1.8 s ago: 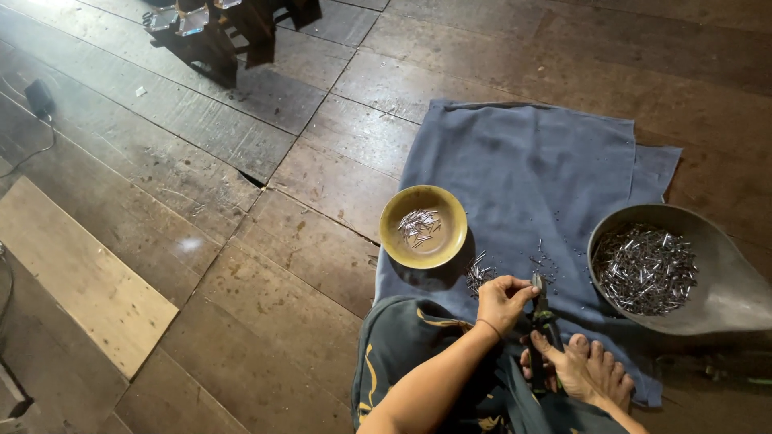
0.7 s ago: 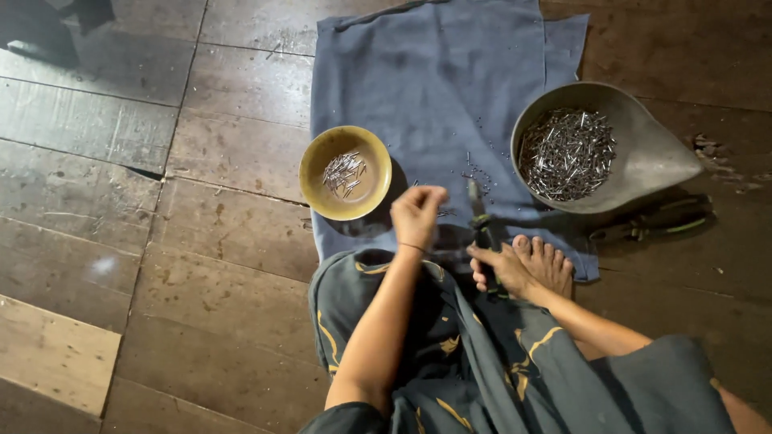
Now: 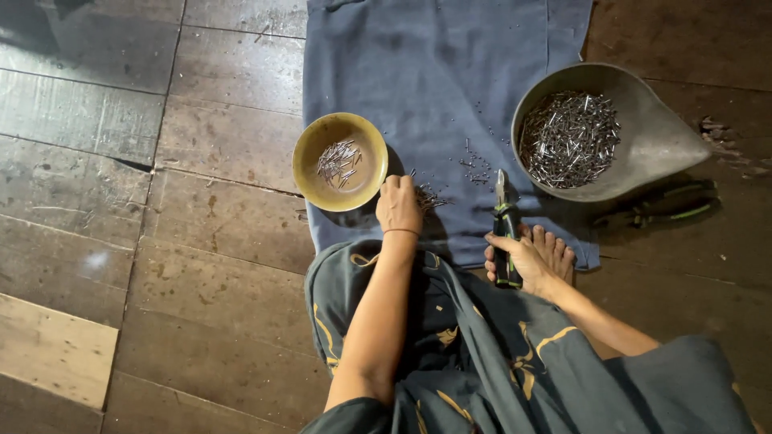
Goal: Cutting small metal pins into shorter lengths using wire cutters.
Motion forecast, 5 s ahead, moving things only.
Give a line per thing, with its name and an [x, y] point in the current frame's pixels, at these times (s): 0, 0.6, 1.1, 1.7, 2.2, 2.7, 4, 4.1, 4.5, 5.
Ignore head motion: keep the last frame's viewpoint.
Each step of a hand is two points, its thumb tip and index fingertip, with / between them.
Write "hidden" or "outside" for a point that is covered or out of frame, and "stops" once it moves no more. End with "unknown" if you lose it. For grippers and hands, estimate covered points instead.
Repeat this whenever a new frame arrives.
black and green wire cutters: [505, 224] [503, 225] [499, 225] [489, 227] [484, 232] [483, 231] [483, 232] [480, 230] [481, 224] [486, 231]
small metal pin: hidden hidden hidden [452, 195] [446, 189] [451, 190] [465, 195] [464, 190] [467, 192] [470, 195]
left hand: [411, 195]/[411, 190] [414, 192]/[416, 193] [426, 202]/[436, 186] [450, 196]/[445, 193] [443, 191]/[432, 183] [456, 195]/[445, 183] [466, 195]/[462, 193] [466, 194]/[463, 194] [447, 182]/[458, 186] [471, 192]/[469, 196]
right hand: [483, 238]/[486, 254] [483, 237]/[487, 253] [486, 243]/[484, 255] [501, 234]/[500, 221] [488, 243]/[506, 231] [500, 226]/[523, 237] [482, 235]/[489, 258] [481, 234]/[481, 248] [491, 233]/[509, 251] [468, 246]/[478, 269]

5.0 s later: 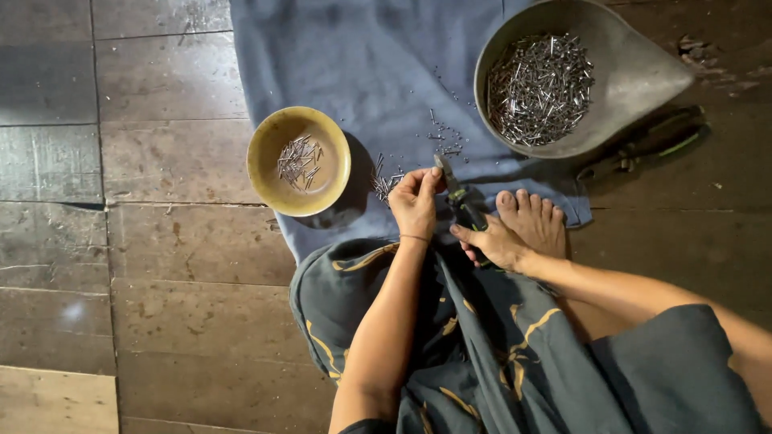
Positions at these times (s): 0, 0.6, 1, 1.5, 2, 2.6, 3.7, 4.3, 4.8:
black and green wire cutters: [462, 205] [452, 206] [480, 191] [478, 190] [477, 200] [460, 207] stops
small metal pin: hidden hidden hidden hidden [399, 167] [415, 168] [436, 167] stops
left hand: [438, 167]/[438, 171] [400, 162]/[406, 166] [401, 175]/[403, 169] [412, 185]/[408, 182] [400, 171]/[394, 163] [418, 171]/[402, 151] [435, 169]/[431, 165] [437, 169]/[438, 168] [427, 168]/[430, 168]
right hand: [446, 225]/[461, 246] [442, 228]/[451, 231] [456, 220]/[471, 230] [457, 210]/[470, 222] [491, 197]/[507, 209] [469, 218]/[485, 198] [469, 216]/[506, 210] [456, 226]/[472, 243] [446, 230]/[456, 243]

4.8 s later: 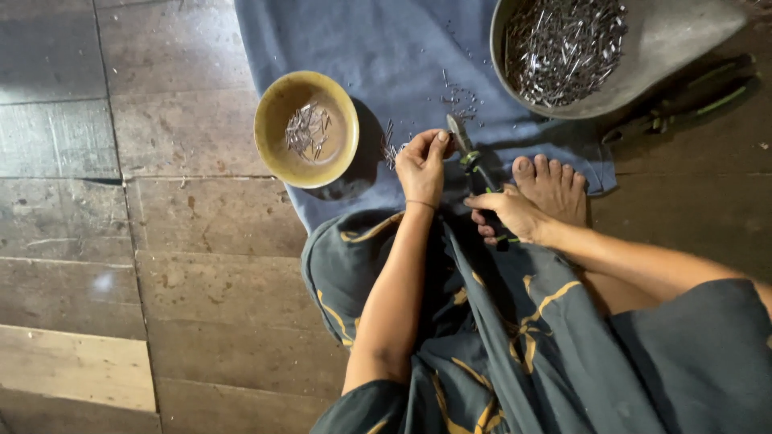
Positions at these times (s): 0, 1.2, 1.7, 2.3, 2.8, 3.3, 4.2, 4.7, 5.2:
black and green wire cutters: [476, 172] [490, 160] [535, 170] [602, 115] [767, 13] [537, 180] [494, 213] [494, 205] [490, 203]
small metal pin: hidden hidden hidden hidden hidden hidden [438, 178] [448, 173] [456, 171]
left hand: [444, 133]/[446, 133] [419, 136]/[420, 130] [441, 127]/[450, 111] [426, 116]/[429, 102] [488, 197]/[497, 186] [520, 253]/[528, 243] [436, 183]/[415, 164] [454, 176]/[436, 152] [463, 175]/[449, 158]
right hand: [464, 199]/[473, 212] [492, 175]/[500, 197] [543, 206]/[538, 178] [624, 135]/[623, 110] outside [546, 186]/[549, 166] [497, 230]/[501, 210] [504, 192]/[504, 192] [506, 200]/[476, 217]

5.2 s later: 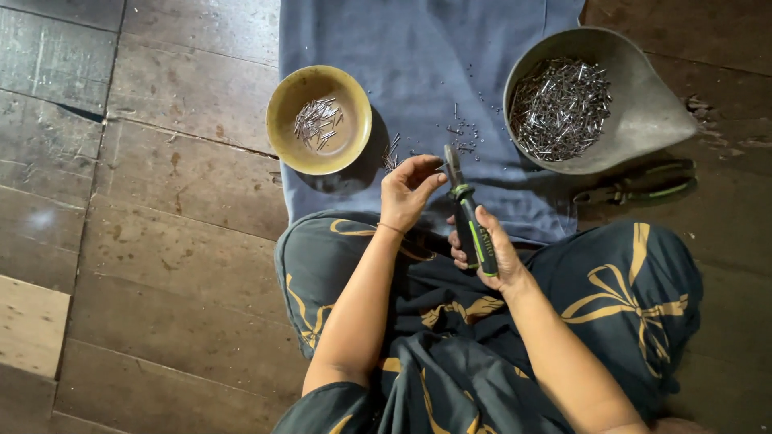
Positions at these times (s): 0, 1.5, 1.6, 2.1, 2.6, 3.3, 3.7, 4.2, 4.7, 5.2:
small metal pin: hidden hidden hidden hidden hidden [422, 156] [421, 152] [428, 152] [440, 162] [445, 162]
left hand: [448, 177]/[439, 159] [421, 156]/[424, 157] [377, 136]/[378, 140] [404, 182]/[402, 173] [413, 158]/[417, 151] [426, 164]/[415, 144] [422, 157]/[422, 147] [421, 153]/[418, 145] [440, 165]/[435, 157] [446, 166]/[441, 159]
right hand: [480, 207]/[449, 220] [433, 226]/[434, 248] [441, 223]/[440, 242] [446, 224]/[447, 230] [448, 225]/[451, 226] [452, 221]/[454, 225] [483, 204]/[457, 217] [460, 216]/[457, 213] [476, 205]/[445, 214] [482, 201]/[435, 211]

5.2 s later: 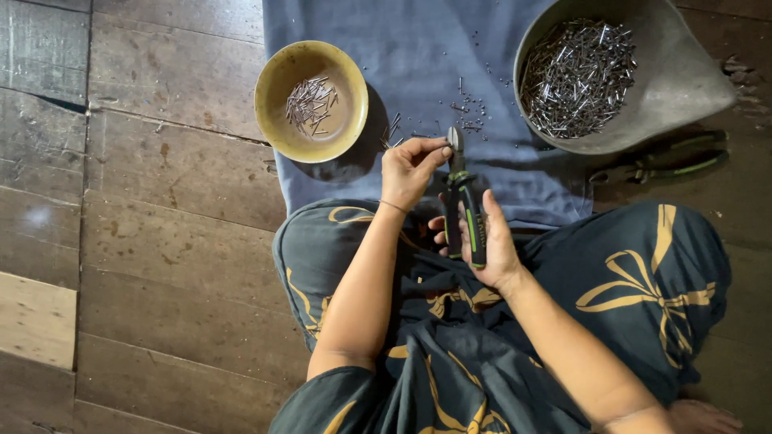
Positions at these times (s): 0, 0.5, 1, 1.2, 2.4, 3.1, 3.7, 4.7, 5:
small metal pin: hidden hidden hidden hidden [423, 133] [434, 138] [451, 144] [456, 155] [453, 157]
left hand: [450, 150]/[444, 143] [454, 155]/[453, 151] [449, 159]/[449, 157] [446, 157]/[446, 156] [425, 137]/[419, 128] [435, 141]/[425, 129] [453, 148]/[447, 139] [455, 158]/[454, 156] [450, 159]/[450, 158]
right hand: [489, 190]/[439, 199] [452, 206]/[433, 215] [440, 217]/[433, 223] [437, 220]/[433, 227] [470, 199]/[449, 203] [459, 199]/[456, 194] [477, 187]/[445, 213] [445, 209]/[431, 222] [440, 213]/[433, 228]

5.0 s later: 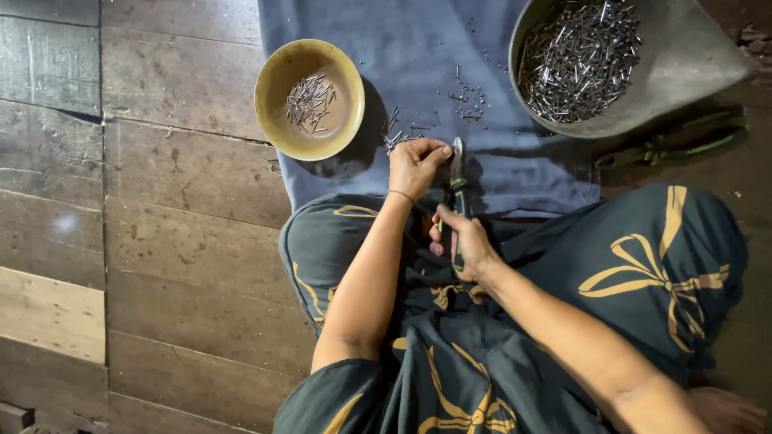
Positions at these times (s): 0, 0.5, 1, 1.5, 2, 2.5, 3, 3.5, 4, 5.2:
black and green wire cutters: [458, 198] [466, 191] [466, 188] [468, 184] [448, 190] [459, 182] [456, 185] [459, 190] [460, 197] [465, 187]
small metal pin: hidden hidden hidden [415, 128] [425, 127] [440, 133] [447, 136] [453, 141] [452, 149] hidden
left hand: [448, 149]/[448, 148] [368, 114]/[341, 103] [413, 151]/[409, 147] [413, 135]/[411, 125] [423, 128]/[415, 122] [444, 136]/[431, 122] [447, 139]/[442, 132] [451, 142]/[451, 139] [448, 150]/[448, 150] [410, 151]/[407, 148]
right hand: [439, 205]/[434, 219] [447, 200]/[444, 208] [444, 201]/[443, 215] [475, 188]/[451, 197] [454, 196]/[450, 190] [476, 176]/[446, 205] [476, 178]/[436, 187] [448, 193]/[432, 203] [438, 209]/[434, 216] [442, 203]/[446, 206]

